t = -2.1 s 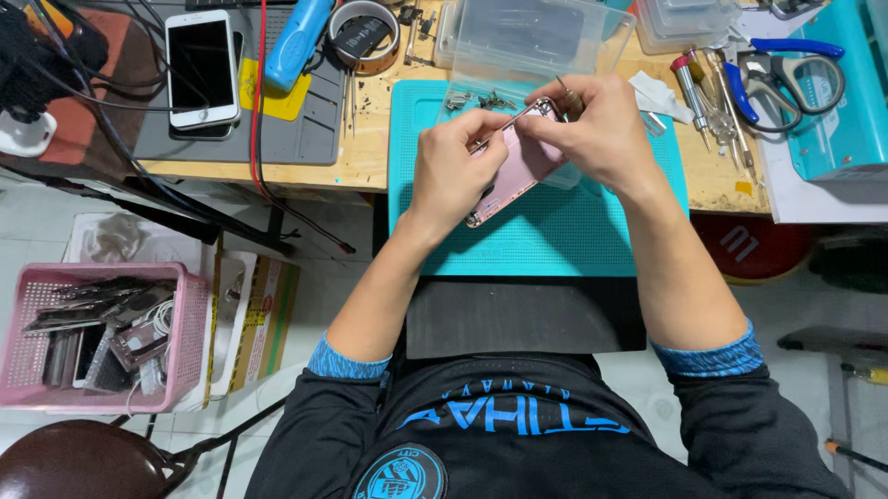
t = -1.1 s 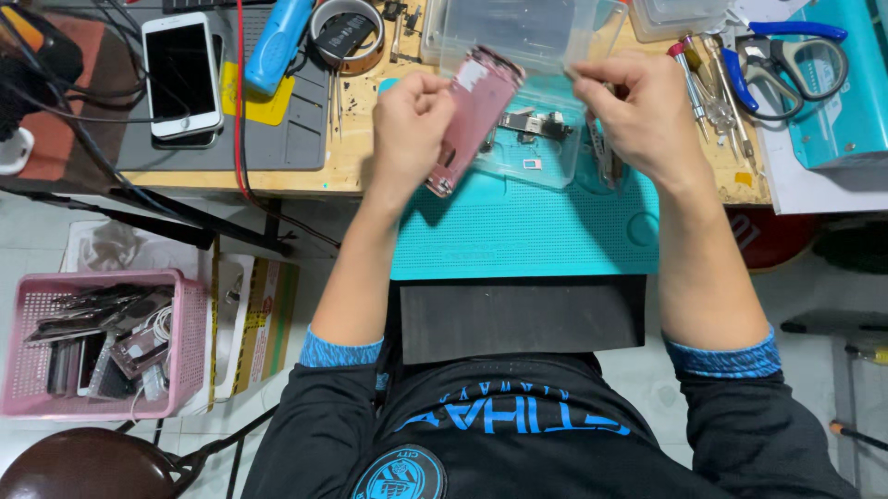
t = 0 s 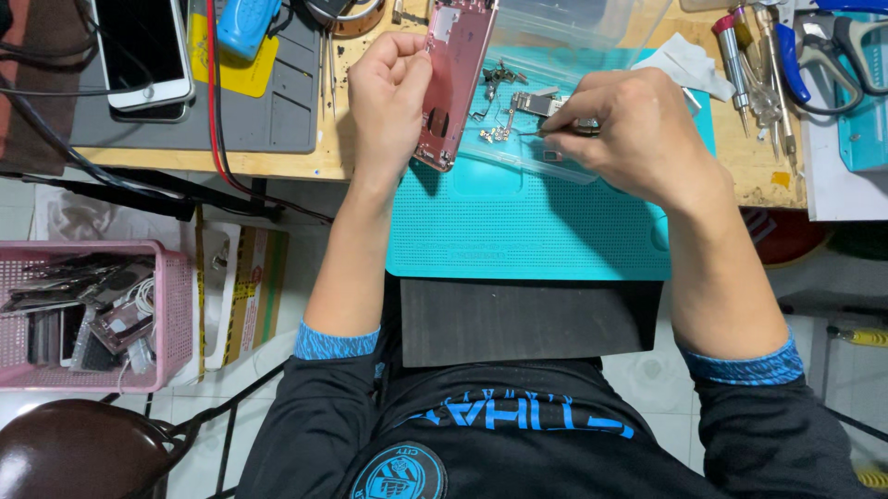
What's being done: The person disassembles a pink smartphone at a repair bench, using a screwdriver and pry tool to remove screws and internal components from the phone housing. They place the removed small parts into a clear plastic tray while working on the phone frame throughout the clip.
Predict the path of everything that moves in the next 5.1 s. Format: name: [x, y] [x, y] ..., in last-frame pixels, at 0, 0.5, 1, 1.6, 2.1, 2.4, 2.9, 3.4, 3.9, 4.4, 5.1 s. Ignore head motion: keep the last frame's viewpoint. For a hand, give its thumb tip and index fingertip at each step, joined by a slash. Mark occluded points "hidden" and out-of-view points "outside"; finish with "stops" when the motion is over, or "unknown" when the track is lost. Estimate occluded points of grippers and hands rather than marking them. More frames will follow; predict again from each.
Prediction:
pink phone housing: [452, 76] [480, 88] [526, 132] [533, 144] [528, 145] [528, 145] [526, 144] [520, 141] [504, 123] [502, 118] [502, 112]
brass-handled screwdriver: [576, 130] [612, 113] [592, 98] [590, 102] [587, 111] [587, 111] [586, 113] [584, 108] [573, 102] [540, 122] [535, 122]
left hand: [427, 46]/[436, 42] [440, 65]/[440, 39] [503, 103]/[503, 61] [513, 112]/[531, 82] [506, 113]/[524, 82] [503, 116]/[524, 81] [501, 115]/[522, 83] [496, 109]/[509, 79] [472, 94]/[478, 54] [469, 92]/[477, 55] [471, 91]/[470, 39]
right hand: [553, 143]/[554, 124] [588, 121]/[596, 102] [566, 102]/[576, 79] [562, 102]/[574, 87] [562, 111]/[571, 93] [561, 112]/[570, 93] [558, 114]/[566, 96] [566, 109]/[575, 93] [556, 101]/[562, 80] [519, 115]/[517, 98] [507, 112]/[510, 94]

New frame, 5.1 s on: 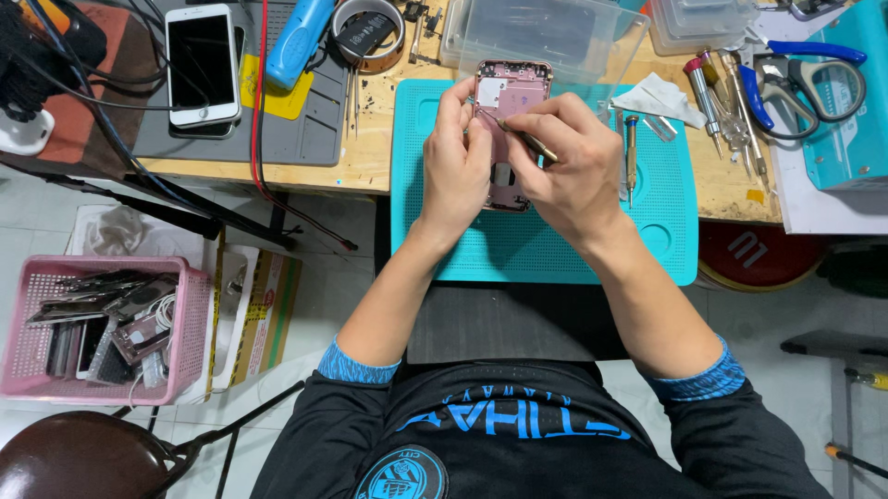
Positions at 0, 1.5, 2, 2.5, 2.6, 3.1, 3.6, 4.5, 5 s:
brass-handled screwdriver: [533, 143] [534, 139] [537, 140] [537, 143] [537, 142] [542, 144] [542, 142] [550, 144] [557, 140]
left hand: [478, 119]/[477, 76] [475, 117]/[480, 79] [477, 122]/[492, 90] [479, 122]/[495, 88] [479, 121]/[495, 87] [484, 124]/[501, 93] [484, 120]/[497, 87] [486, 122]/[492, 84] [497, 119]/[510, 81]
right hand: [509, 135]/[511, 119] [512, 135]/[512, 118] [514, 137]/[513, 118] [511, 139]/[513, 120] [512, 137]/[514, 119] [514, 135]/[517, 123] [514, 139]/[516, 118] [519, 140]/[531, 121] [527, 135]/[540, 113]

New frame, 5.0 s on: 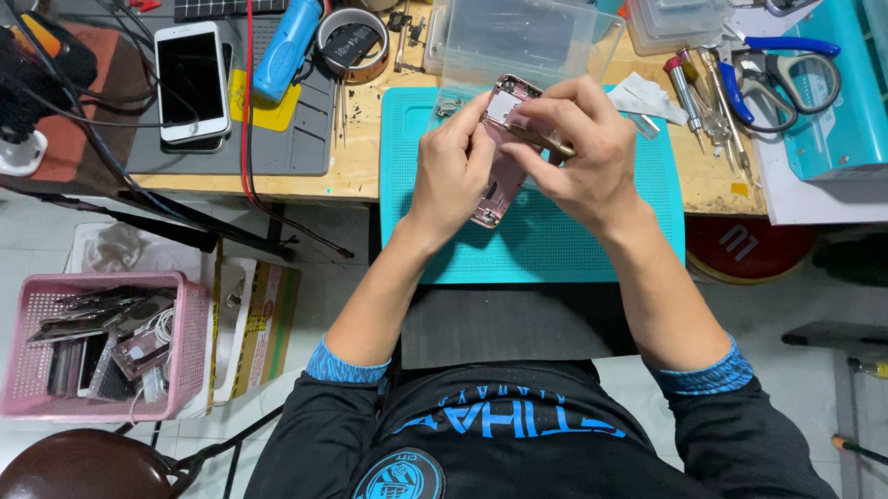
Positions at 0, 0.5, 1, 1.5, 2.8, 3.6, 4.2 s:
pink phone housing: [501, 152] [503, 153] [495, 151] [498, 153] [498, 157] [409, 120] [409, 136]
brass-handled screwdriver: [541, 140] [547, 138] [541, 140] [540, 139] [543, 141] [587, 153] [566, 156]
left hand: [482, 122]/[493, 85] [480, 125]/[490, 88] [473, 121]/[481, 85] [474, 122]/[485, 86] [475, 127]/[485, 90] [390, 116]/[375, 56] [399, 135]/[399, 102]
right hand: [512, 137]/[523, 114] [510, 134]/[518, 115] [504, 129]/[507, 112] [506, 138]/[514, 115] [508, 143]/[515, 122] [566, 156]/[569, 144] [552, 163]/[552, 153]

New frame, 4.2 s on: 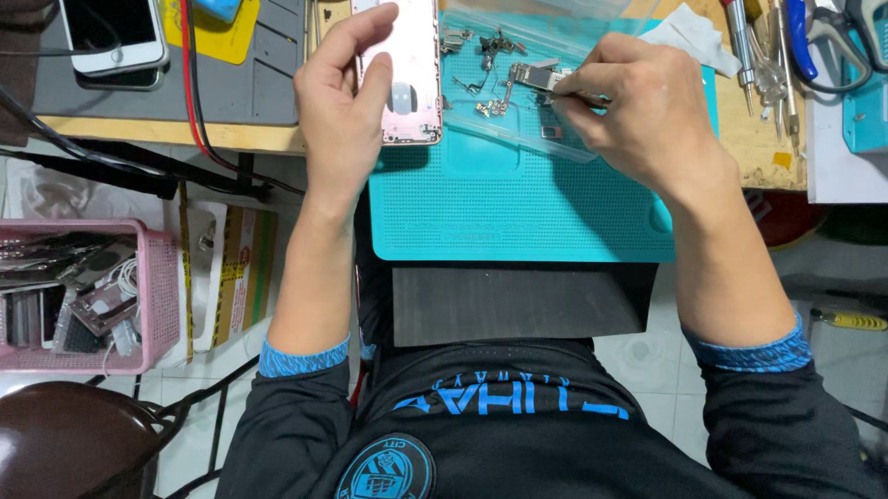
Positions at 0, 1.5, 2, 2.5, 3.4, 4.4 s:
pink phone housing: [400, 62] [526, 73] [516, 81] [516, 81] [514, 88] [524, 86]
brass-handled screwdriver: [586, 97] [593, 82] [585, 87] [582, 92] [585, 97] [563, 98]
left hand: [387, 61]/[387, 15] [529, 83]/[525, 65] [520, 87]/[510, 76] [521, 92]/[514, 74] [520, 101]/[515, 48] [501, 99]/outside
right hand: [568, 105]/[569, 93] [585, 83]/[588, 72] [572, 94]/[578, 73] [568, 98]/[571, 71] [573, 99]/[574, 74] [537, 100]/[528, 77]

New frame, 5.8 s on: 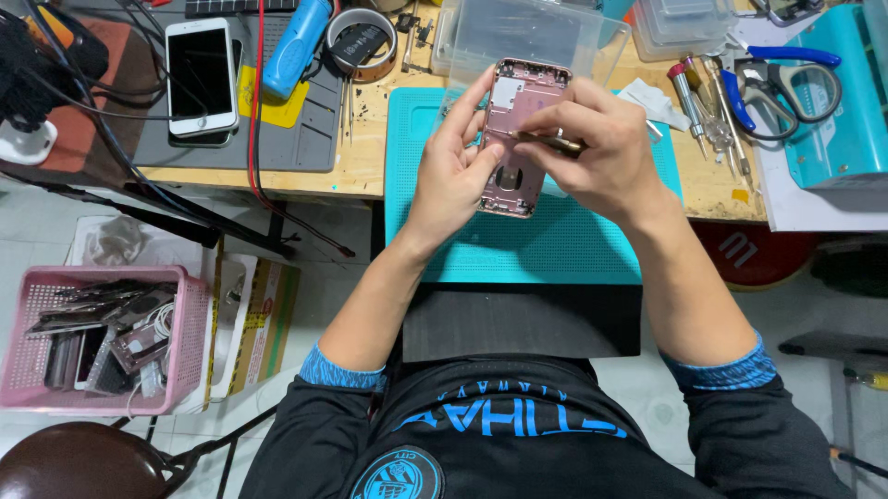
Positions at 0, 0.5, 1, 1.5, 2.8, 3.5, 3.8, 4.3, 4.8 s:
brass-handled screwdriver: [554, 141] [560, 139] [555, 144] [560, 143] [543, 145] [597, 123] [573, 116] [578, 109] [576, 96]
left hand: [502, 149]/[489, 67] [505, 146]/[495, 65] [505, 147]/[494, 66] [506, 147]/[498, 66] [492, 145]/[480, 68] [479, 169]/[485, 73] [463, 130]/[485, 78] [465, 126]/[482, 76] [503, 145]/[499, 79]
right hand: [522, 149]/[531, 123] [524, 146]/[535, 120] [526, 147]/[535, 123] [526, 150]/[538, 121] [523, 151]/[523, 131] [559, 129]/[567, 124] [543, 131]/[549, 132] [554, 119]/[555, 125] [566, 106]/[554, 118]

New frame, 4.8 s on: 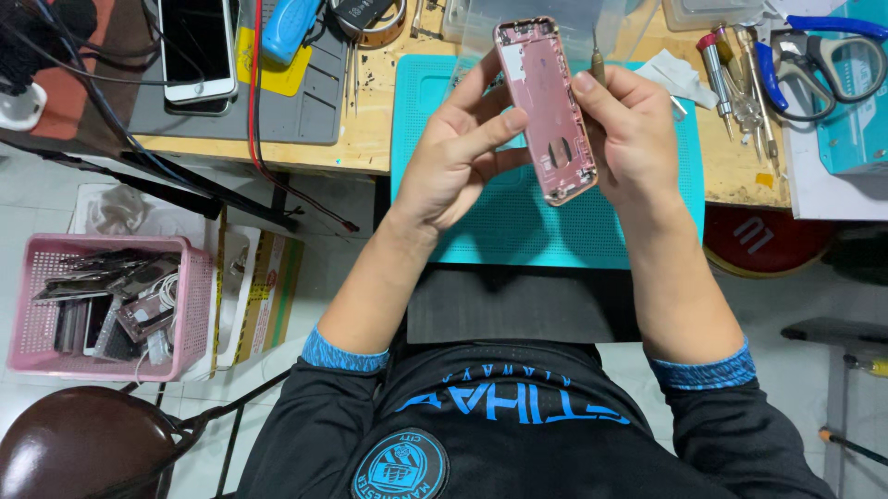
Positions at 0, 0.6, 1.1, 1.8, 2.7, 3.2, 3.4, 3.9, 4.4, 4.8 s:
pink phone housing: [545, 111] [560, 121] [414, 92] [389, 117] [424, 123] [468, 123] [494, 106] [505, 126] [503, 131] [480, 121]
brass-handled screwdriver: [598, 65] [595, 73] [644, 46] [551, 75] [577, 72] [626, 15] [619, 53] [609, 52] [607, 60] [618, 59]
black flex cable with metal brackets: hidden hidden [502, 88] [502, 88] [519, 93] [568, 52] [568, 43] [563, 61] [562, 87] [549, 85]
left hand: [518, 117]/[516, 45] [547, 134]/[544, 53] [377, 77]/[422, 47] [362, 80]/[395, 50] [402, 86]/[442, 69] [462, 93]/[498, 69] [489, 84]/[530, 51] [515, 106]/[548, 95] [516, 114]/[541, 108] [488, 97]/[521, 81]
right hand: [586, 76]/[573, 89] [587, 83]/[562, 84] [625, 55]/[609, 72] [538, 99]/[548, 83] [564, 85]/[564, 77] [602, 34]/[596, 32] [594, 61]/[590, 48] [573, 64]/[575, 48] [570, 74]/[571, 63] [575, 84]/[580, 71]

